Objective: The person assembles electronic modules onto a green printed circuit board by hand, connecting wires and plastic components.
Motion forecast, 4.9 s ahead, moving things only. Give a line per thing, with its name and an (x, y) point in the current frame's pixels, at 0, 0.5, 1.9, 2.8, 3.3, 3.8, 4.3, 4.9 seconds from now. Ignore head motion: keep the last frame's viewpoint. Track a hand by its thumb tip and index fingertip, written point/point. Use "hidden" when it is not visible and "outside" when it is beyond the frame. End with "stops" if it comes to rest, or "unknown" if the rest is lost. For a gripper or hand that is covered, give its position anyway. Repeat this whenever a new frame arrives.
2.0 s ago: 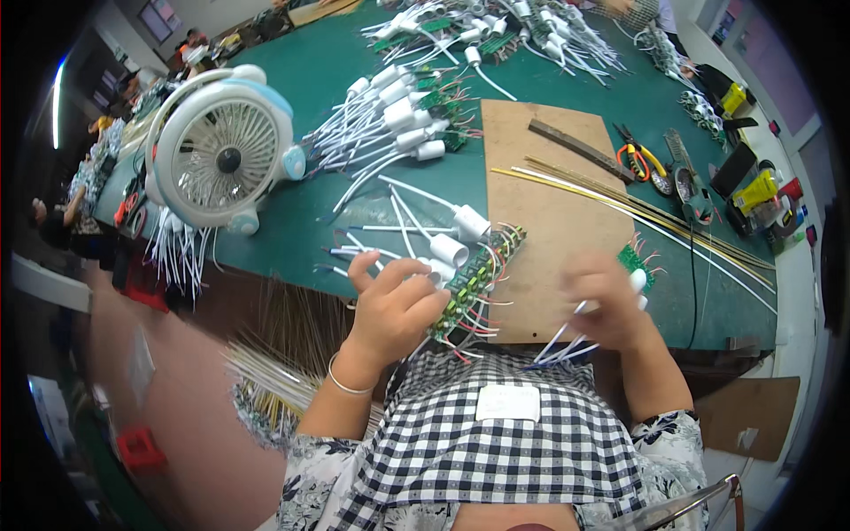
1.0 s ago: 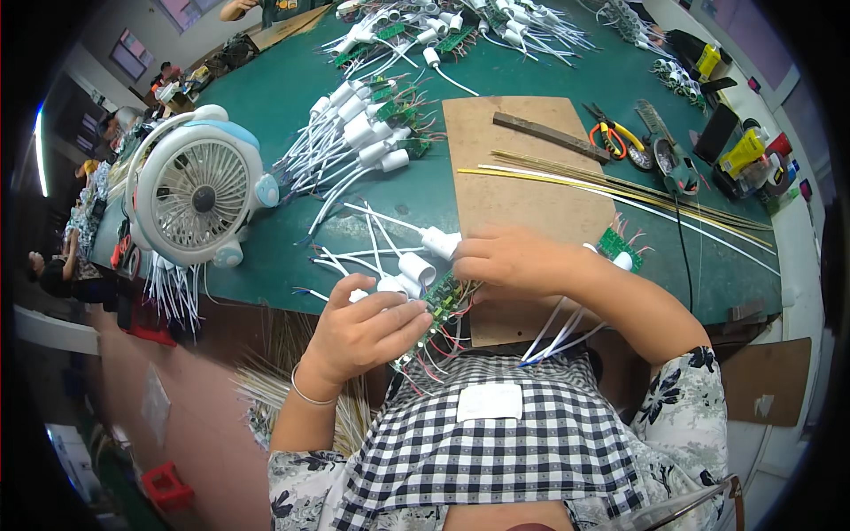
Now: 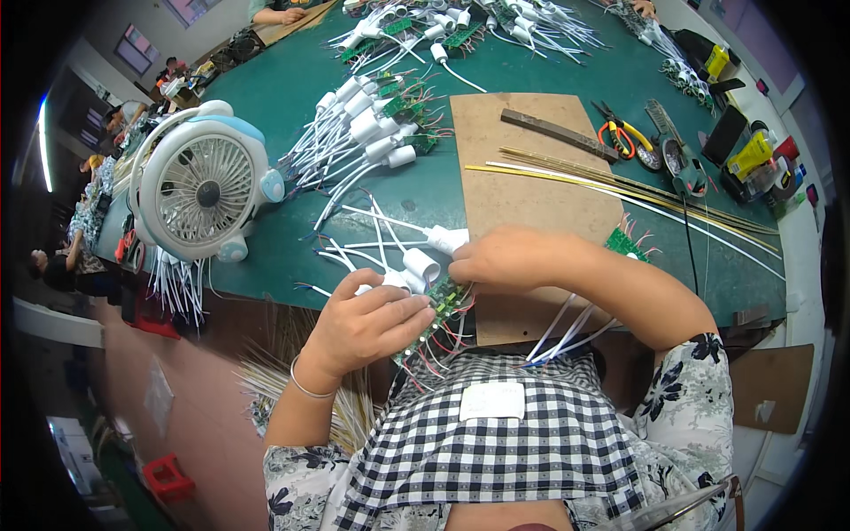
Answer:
right hand: (477, 288)/(474, 277) (502, 314)/(496, 300) (502, 286)/(492, 303) (487, 275)/(479, 271) (537, 331)/(536, 325) (497, 276)/(495, 261) (515, 290)/(511, 285) (494, 302)/(491, 297)

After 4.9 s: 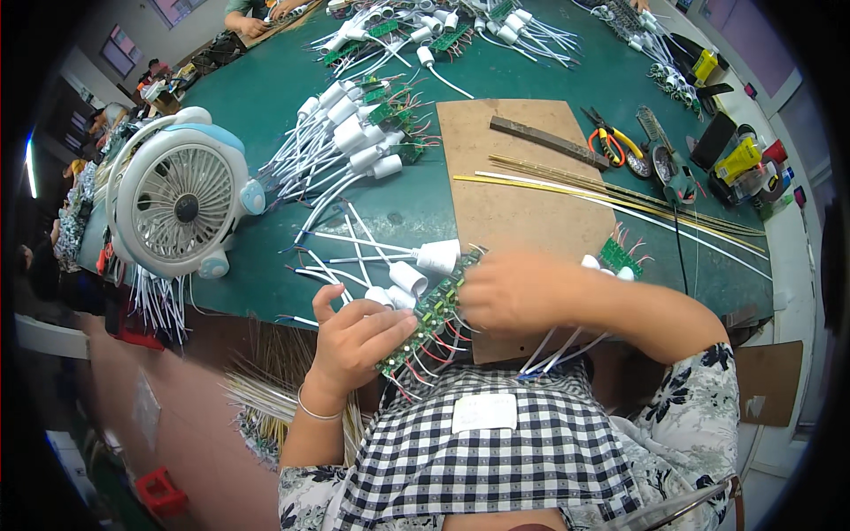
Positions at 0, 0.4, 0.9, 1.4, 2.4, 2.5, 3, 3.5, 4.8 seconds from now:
long green circuit board strip with white sockets and wires: (436, 307) (437, 313) (439, 309) (440, 304) (465, 224) (464, 224) (446, 193) (494, 191) (512, 207)
snapped-off green circuit board piece with white sockets: hidden hidden hidden hidden hidden hidden hidden (425, 171) (448, 214)
left hand: (400, 328)/(409, 325) (397, 333)/(409, 326) (400, 333)/(411, 328) (399, 333)/(404, 323) (435, 180)/(438, 176) (436, 184)/(438, 182) (368, 158)/(382, 144) (437, 159)/(430, 147) (440, 180)/(451, 176)
right hand: (487, 318)/(484, 313) (497, 275)/(473, 262) (491, 252)/(478, 253) (539, 318)/(535, 316) (481, 257)/(478, 171) (475, 234)/(482, 188) (594, 153)/(568, 132) (523, 173)/(541, 156) (444, 200)/(435, 193)

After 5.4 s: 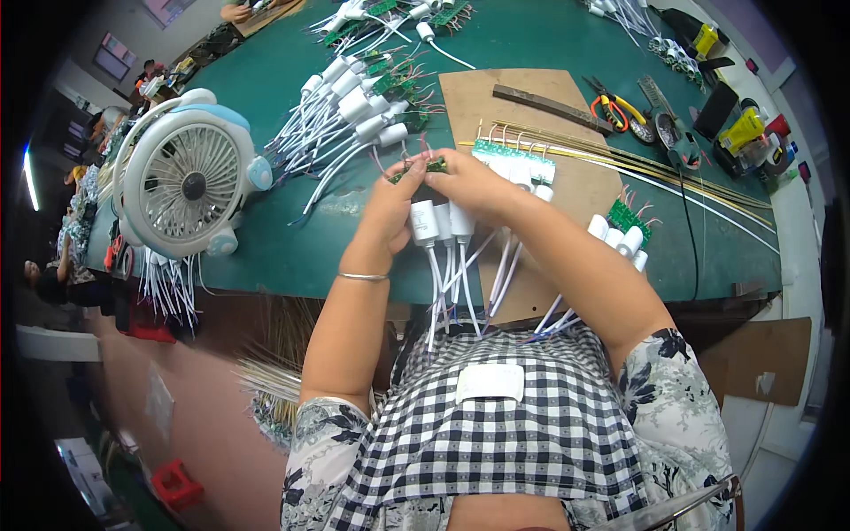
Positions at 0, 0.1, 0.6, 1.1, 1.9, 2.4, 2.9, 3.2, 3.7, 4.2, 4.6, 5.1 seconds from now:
long green circuit board strip with white sockets and wires: (514, 170) (514, 170) (514, 170) (514, 170) (490, 172) (475, 167) (477, 175) (480, 183) (480, 186) (481, 183) (481, 201) (372, 92)
snapped-off green circuit board piece with white sockets: (432, 196) (427, 198) (350, 108) (379, 128) hidden hidden hidden hidden hidden hidden hidden hidden
left hand: (421, 159)/(432, 155) (416, 160)/(428, 159) (374, 62)/(366, 49) (355, 58)/(324, 31) (484, 158)/(489, 142) (471, 162)/(476, 151) (468, 165)/(471, 155) (470, 163)/(475, 157) (471, 157)/(482, 157) (467, 153)/(474, 148) (467, 165)/(479, 147) (413, 45)/outside
right hand: (422, 176)/(422, 167) (417, 175)/(424, 165) (360, 69)/(361, 64) (511, 96)/(526, 75) (516, 159)/(505, 162) (491, 156)/(486, 151) (486, 153)/(490, 150) (479, 170)/(475, 164) (479, 179)/(469, 164) (478, 169)/(477, 161) (464, 192)/(456, 181) (377, 49)/(373, 55)

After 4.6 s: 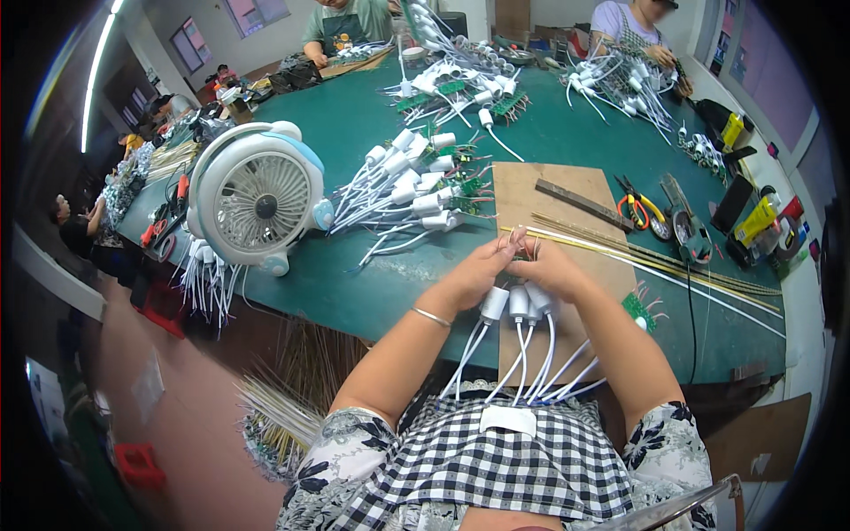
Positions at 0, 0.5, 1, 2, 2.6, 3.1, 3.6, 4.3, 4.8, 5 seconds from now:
long green circuit board strip with white sockets and wires: (518, 279) (444, 167) hidden hidden hidden hidden hidden hidden hidden hidden
short green circuit board with white sockets and wires: (636, 315) (636, 315) (636, 315) (568, 267) (553, 261) (560, 268) (556, 274) (433, 207) hidden hidden
bundle of circuit board strips with white sockets and cables: (210, 273) (210, 273) (210, 273) (210, 273) (210, 273) (210, 273) (210, 273) (210, 273) (210, 273) (206, 243)
left hand: (512, 246)/(524, 232) (485, 133)/(469, 80) (503, 152)/(503, 133) (569, 239)/(569, 237) (554, 240)/(553, 234) (556, 231)/(562, 233) (554, 238)/(565, 237) (447, 159)/(446, 126) (234, 241)/(203, 236) (242, 241)/(216, 235)
right hand: (506, 268)/(500, 258) (454, 128)/(448, 132) (697, 274)/(695, 269) (567, 249)/(561, 242) (552, 254)/(560, 254) (554, 258)/(547, 240) (543, 261)/(545, 250) (448, 243)/(449, 213) (442, 316)/(421, 310) (447, 307)/(429, 301)

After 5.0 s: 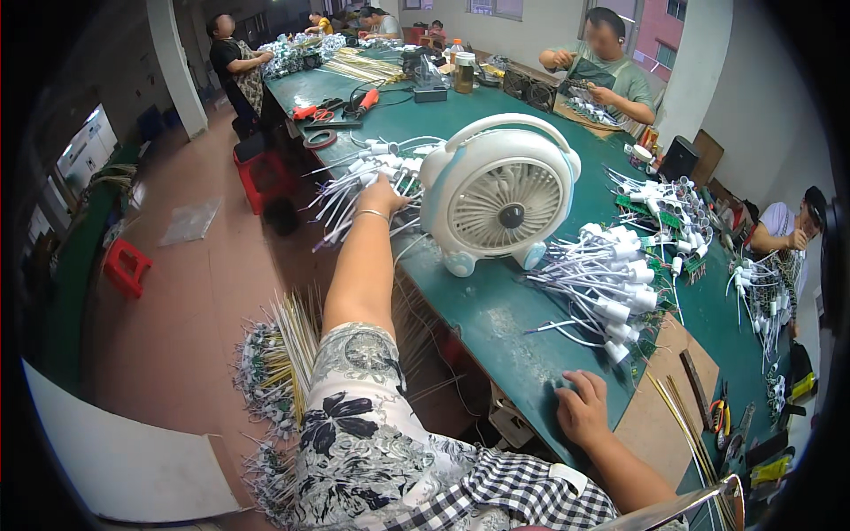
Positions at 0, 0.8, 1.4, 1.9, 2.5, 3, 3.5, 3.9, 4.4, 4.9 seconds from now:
bundle of circuit board strips with white sockets and cables: (376, 177) (298, 192) (666, 397) (668, 420) stops
bundle of circuit board strips with white sockets and cables: hidden (392, 205) (392, 205) (392, 205) (392, 205) (433, 177) (400, 178) (369, 165) (307, 155) (265, 130)
left hand: (409, 202)/(383, 175) (227, 159)/(249, 150) (625, 495)/(674, 468) (596, 440)/(606, 441) (444, 212)/(425, 161) (425, 191)/(426, 187) (373, 173)/(378, 162) (339, 155)/(339, 147) (261, 119)/(262, 113) (368, 36)/(386, 26)
right hand: (564, 405)/(559, 393) (556, 398)/(555, 390) (731, 388)/(689, 358) (716, 428)/(706, 424) (545, 409)/(547, 374) (551, 412)/(555, 380) (554, 411)/(556, 379) (549, 411)/(553, 377) (547, 408)/(549, 376) (534, 384)/(541, 356)

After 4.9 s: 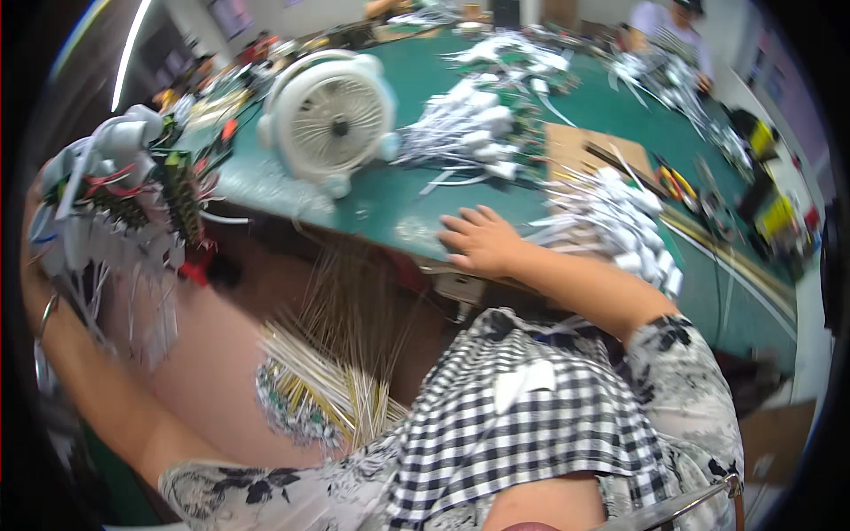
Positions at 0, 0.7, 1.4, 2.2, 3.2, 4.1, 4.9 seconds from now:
bundle of circuit board strips with white sockets and cables: (126, 192) (648, 169) (629, 213) stops
long green circuit board strip with white sockets and wires: hidden hidden (651, 199) (645, 184) (604, 273) (590, 275) (600, 311)
left hand: (156, 91)/(166, 76) (588, 137)/(600, 120) (623, 305)/(647, 262) (566, 122)/(556, 106) (508, 221)/(515, 181) (545, 273)/(546, 257) (559, 280)/(563, 270)
right hand: (453, 260)/(445, 233) (705, 305)/(699, 298) (670, 235)/(667, 228) (709, 204)/(704, 196) (593, 274)/(575, 238) (620, 345)/(614, 319) (645, 263)/(620, 210)

